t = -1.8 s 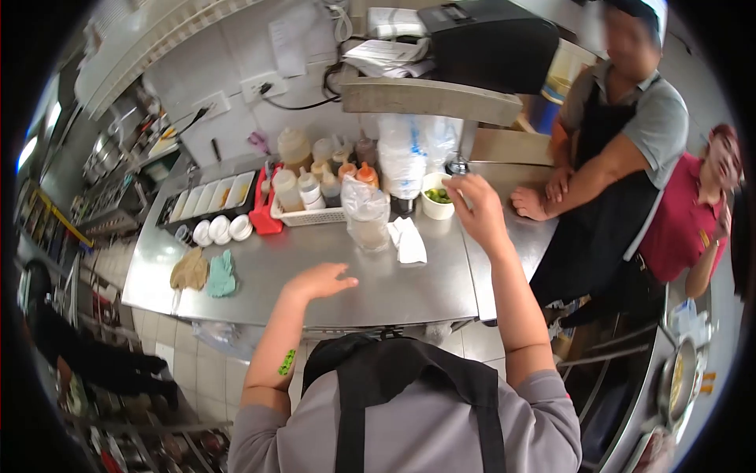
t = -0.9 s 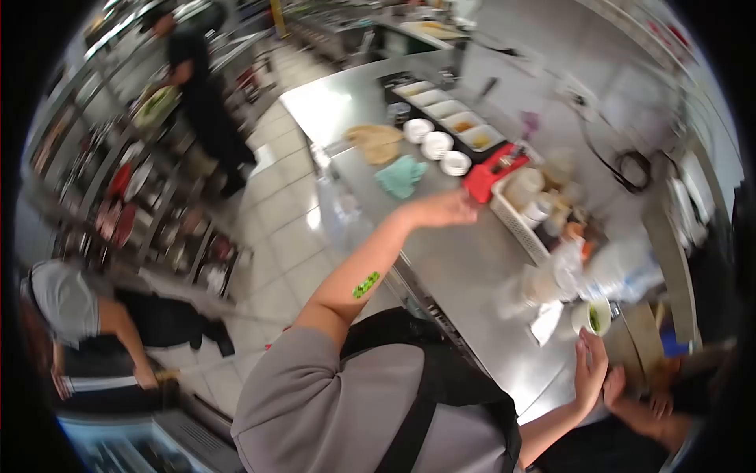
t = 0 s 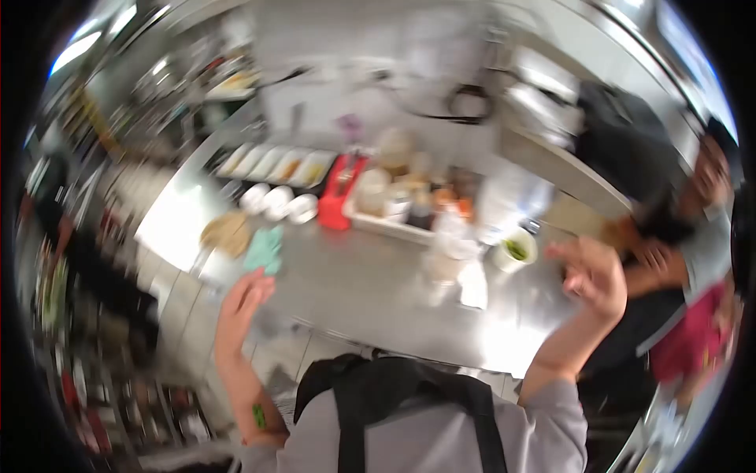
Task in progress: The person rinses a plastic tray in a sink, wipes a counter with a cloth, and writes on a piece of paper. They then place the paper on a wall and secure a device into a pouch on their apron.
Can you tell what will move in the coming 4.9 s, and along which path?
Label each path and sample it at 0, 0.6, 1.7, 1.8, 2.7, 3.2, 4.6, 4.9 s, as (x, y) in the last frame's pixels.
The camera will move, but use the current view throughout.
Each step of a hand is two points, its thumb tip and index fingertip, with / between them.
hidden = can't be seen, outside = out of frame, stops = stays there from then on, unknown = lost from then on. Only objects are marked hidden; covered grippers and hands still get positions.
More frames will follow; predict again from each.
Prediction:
white paper slip: hidden hidden (619, 106) (615, 95) (514, 177) (437, 234) (357, 268) (359, 267)
left hand: (257, 290)/(261, 273) (581, 173)/(579, 156) (618, 82)/(599, 73) (607, 69)/(589, 71) (580, 94)/(546, 95) (397, 242)/(391, 224) (350, 272)/(350, 260) (352, 273)/(350, 259)
right hand: (565, 288)/(556, 251) (635, 96)/(622, 88) (622, 99)/(611, 90) (622, 100)/(612, 92) (661, 64)/(658, 60) (455, 268)/(464, 261) (349, 147)/(356, 147) (357, 156)/(360, 152)

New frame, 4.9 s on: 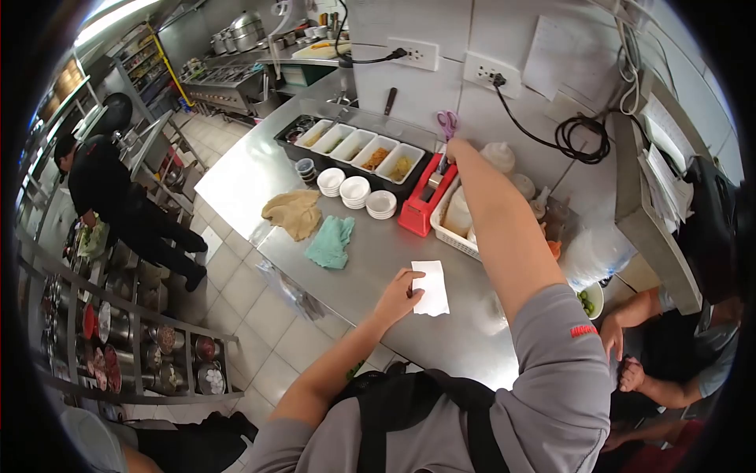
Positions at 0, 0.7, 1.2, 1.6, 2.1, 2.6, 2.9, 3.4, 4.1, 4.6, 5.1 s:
white paper slip: (430, 287) (438, 304) (542, 384) (552, 383) (538, 388) stops
black pen: hidden hidden (577, 414) (568, 381) stops
left hand: (421, 292)/(423, 277) (422, 305)/(429, 292) (531, 384)/(545, 375) (533, 391)/(549, 374) (511, 411)/(536, 391) (500, 413)/(534, 391) stops
right hand: (447, 156)/(452, 153) (503, 210)/(494, 215) (619, 393)/(617, 377) (589, 391)/(575, 378) (561, 369)/(562, 369) (552, 366)/(552, 381) (549, 366)/(548, 379) (549, 366)/(549, 378) stops

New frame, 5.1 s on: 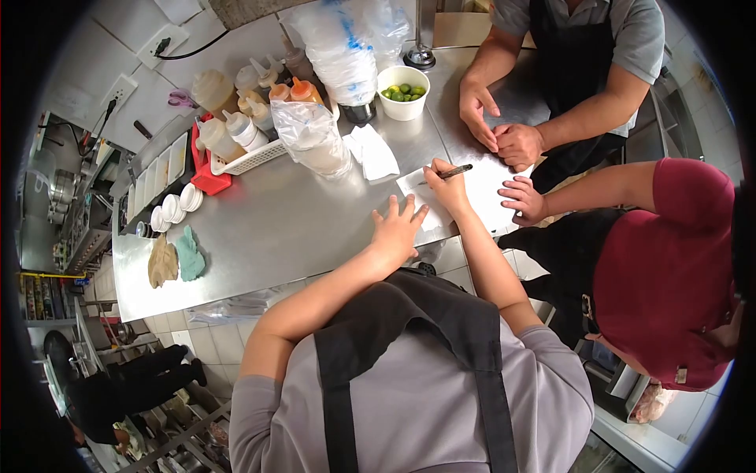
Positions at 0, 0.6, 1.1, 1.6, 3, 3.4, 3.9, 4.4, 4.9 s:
black pen: (449, 173) (455, 172) (467, 169) (477, 176) (450, 180) (447, 183) (457, 179) (451, 183) (461, 179)
left hand: (414, 254)/(425, 208) (415, 254)/(425, 208) (415, 254)/(426, 207) (414, 251)/(429, 208) (407, 250)/(418, 210) (408, 235)/(419, 210) stops
right hand: (425, 171)/(437, 181) (430, 170)/(442, 179) (440, 161)/(447, 173) (465, 156)/(455, 166) (434, 159)/(433, 170) (423, 164)/(422, 182) (443, 156)/(444, 178) (425, 168)/(433, 187) (446, 160)/(447, 174)

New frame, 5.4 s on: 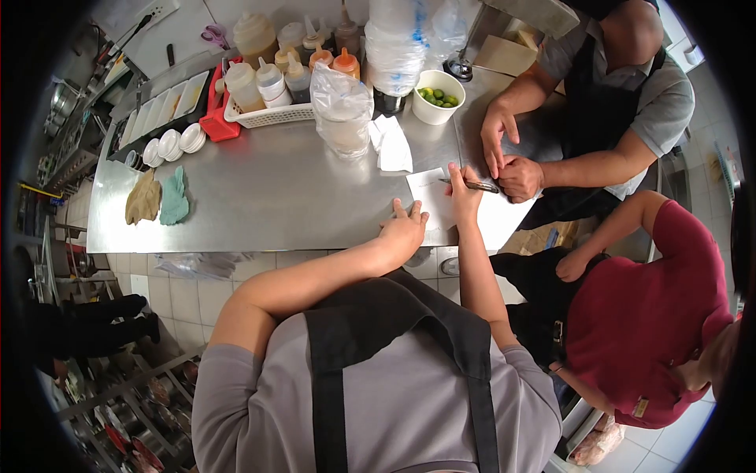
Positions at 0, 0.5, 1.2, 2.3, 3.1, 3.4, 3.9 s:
black pen: (474, 184) (475, 185) (475, 184) (455, 192) (452, 193) (452, 192) (458, 191)
right hand: (452, 166)/(457, 186) (451, 170)/(459, 188) (456, 170)/(460, 185) (430, 181)/(439, 197) (428, 183)/(439, 197) (428, 183)/(439, 198) (435, 181)/(443, 195)

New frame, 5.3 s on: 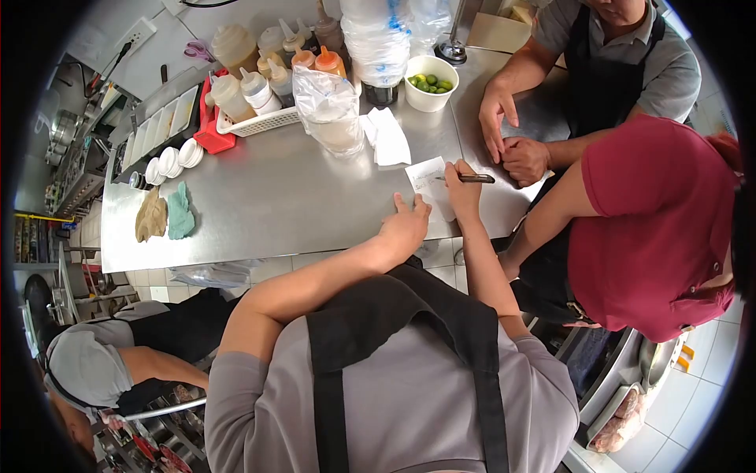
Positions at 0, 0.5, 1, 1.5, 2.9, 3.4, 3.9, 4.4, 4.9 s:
white paper slip: (431, 189) (432, 188) (432, 190) (432, 186) (261, 212) (258, 212) (203, 204) (188, 193) (176, 186)
black pen: (469, 179) (471, 178) (476, 177) (468, 177) (404, 142) stops
left hand: (412, 225)/(425, 204) (407, 230)/(425, 204) (426, 237)/(429, 199) (430, 202)/(415, 162) (260, 231)/(242, 213) (256, 226)/(247, 212) (202, 206)/(201, 201) (172, 197)/(177, 189) (165, 196)/(158, 181)
right hand: (448, 167)/(457, 182) (450, 166)/(458, 181) (455, 166)/(460, 181) (457, 161)/(450, 176) (207, 123)/(210, 131) (189, 119)/(193, 125) (205, 140)/(211, 139) (210, 135)/(215, 135) (163, 144)/(173, 142)

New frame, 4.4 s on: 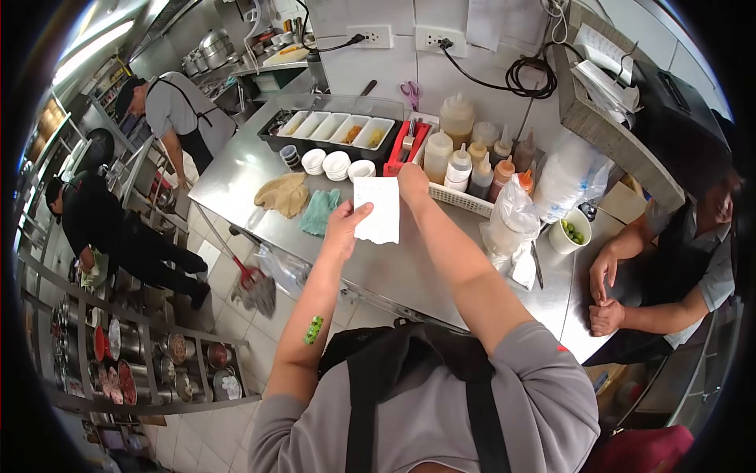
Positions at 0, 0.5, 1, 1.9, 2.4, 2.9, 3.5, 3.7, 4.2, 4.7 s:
white paper slip: (377, 209) (375, 198) (416, 174) (440, 47) (446, 5) (444, 12) hidden hidden hidden hidden
crumpled white napkin: (523, 268) (523, 268) (523, 268) (523, 268) (523, 268) (528, 251) (544, 344) (546, 375) hidden hidden
left hand: (370, 203)/(371, 200) (369, 199)/(366, 181) (411, 156)/(415, 153) outside (441, 3)/outside (538, 272)/(541, 247) (542, 336)/(523, 338) (564, 353)/(560, 371) outside/(497, 466) outside
right hand: (403, 174)/(403, 176) (392, 157)/(400, 162) (418, 150)/(427, 151) (575, 315)/(578, 310) (559, 363)/(562, 359) (544, 283)/(545, 282) (553, 320)/(554, 312) (553, 387)/(568, 370) (499, 467)/(504, 461) outside

